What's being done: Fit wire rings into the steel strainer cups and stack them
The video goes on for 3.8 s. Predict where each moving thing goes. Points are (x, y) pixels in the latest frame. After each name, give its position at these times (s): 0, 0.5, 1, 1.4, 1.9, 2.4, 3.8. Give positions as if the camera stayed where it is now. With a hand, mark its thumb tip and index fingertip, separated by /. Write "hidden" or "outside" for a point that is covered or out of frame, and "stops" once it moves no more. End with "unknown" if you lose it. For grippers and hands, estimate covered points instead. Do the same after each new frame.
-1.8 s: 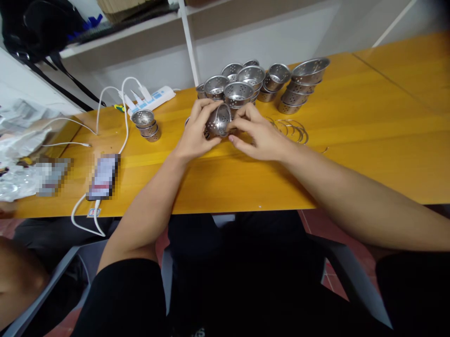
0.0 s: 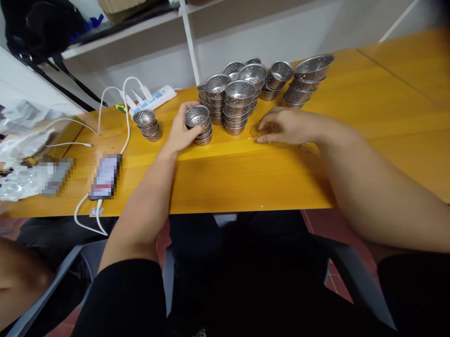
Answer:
perforated steel strainer cup: (145, 119) (145, 119) (148, 116) (143, 107) (221, 112) (228, 124) (190, 107)
thin wire ring: (257, 130) (258, 130) (257, 130) (257, 129) (240, 114) (238, 120) hidden
left hand: (207, 129)/(198, 105) (201, 123)/(187, 92) (161, 124)/(140, 105) (160, 100)/(130, 93) (222, 144)/(207, 90) (235, 149)/(231, 107) (199, 118)/(186, 93)
right hand: (253, 141)/(257, 134) (254, 137)/(255, 131) (254, 135)/(255, 129) (253, 127)/(255, 120) (244, 127)/(230, 108) (236, 142)/(233, 133) unknown

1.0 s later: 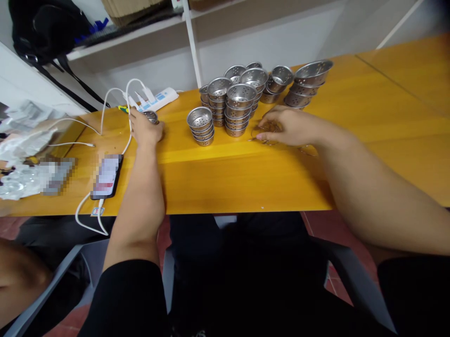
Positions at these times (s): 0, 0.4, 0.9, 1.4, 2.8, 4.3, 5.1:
perforated steel strainer cup: (150, 117) (146, 109) (223, 114) (230, 126) (193, 109) (181, 108) (172, 107)
short stack of steel strainer cups: (203, 133) (203, 133) (203, 133) (203, 133) (203, 133) (191, 126) (180, 123)
thin wire ring: (258, 132) (258, 131) (242, 117) (240, 122) hidden hidden hidden
left hand: (162, 125)/(142, 107) (162, 102)/(133, 94) (223, 145)/(209, 93) (236, 151)/(232, 110) (200, 120)/(188, 95) (191, 109)/(177, 95) (165, 134)/(146, 115)
right hand: (255, 137)/(255, 131) (254, 130)/(256, 123) (245, 130)/(232, 111) (238, 144)/(235, 135) unknown

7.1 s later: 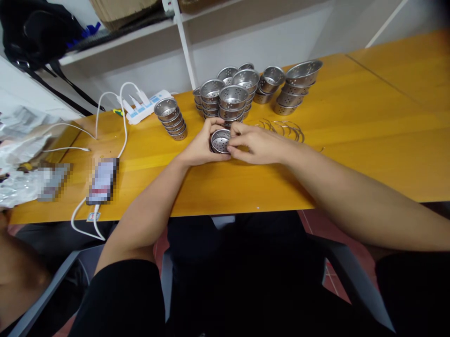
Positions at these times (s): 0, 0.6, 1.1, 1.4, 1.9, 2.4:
left hand: (231, 162)/(224, 124) (227, 161)/(228, 132) (227, 161)/(225, 136) (225, 163)/(226, 137) (224, 159)/(223, 129) (229, 164)/(229, 135)
right hand: (226, 152)/(233, 156) (232, 155)/(238, 150) (232, 154)/(240, 149) (240, 158)/(247, 150) (251, 146)/(261, 141) (239, 130)/(244, 111)

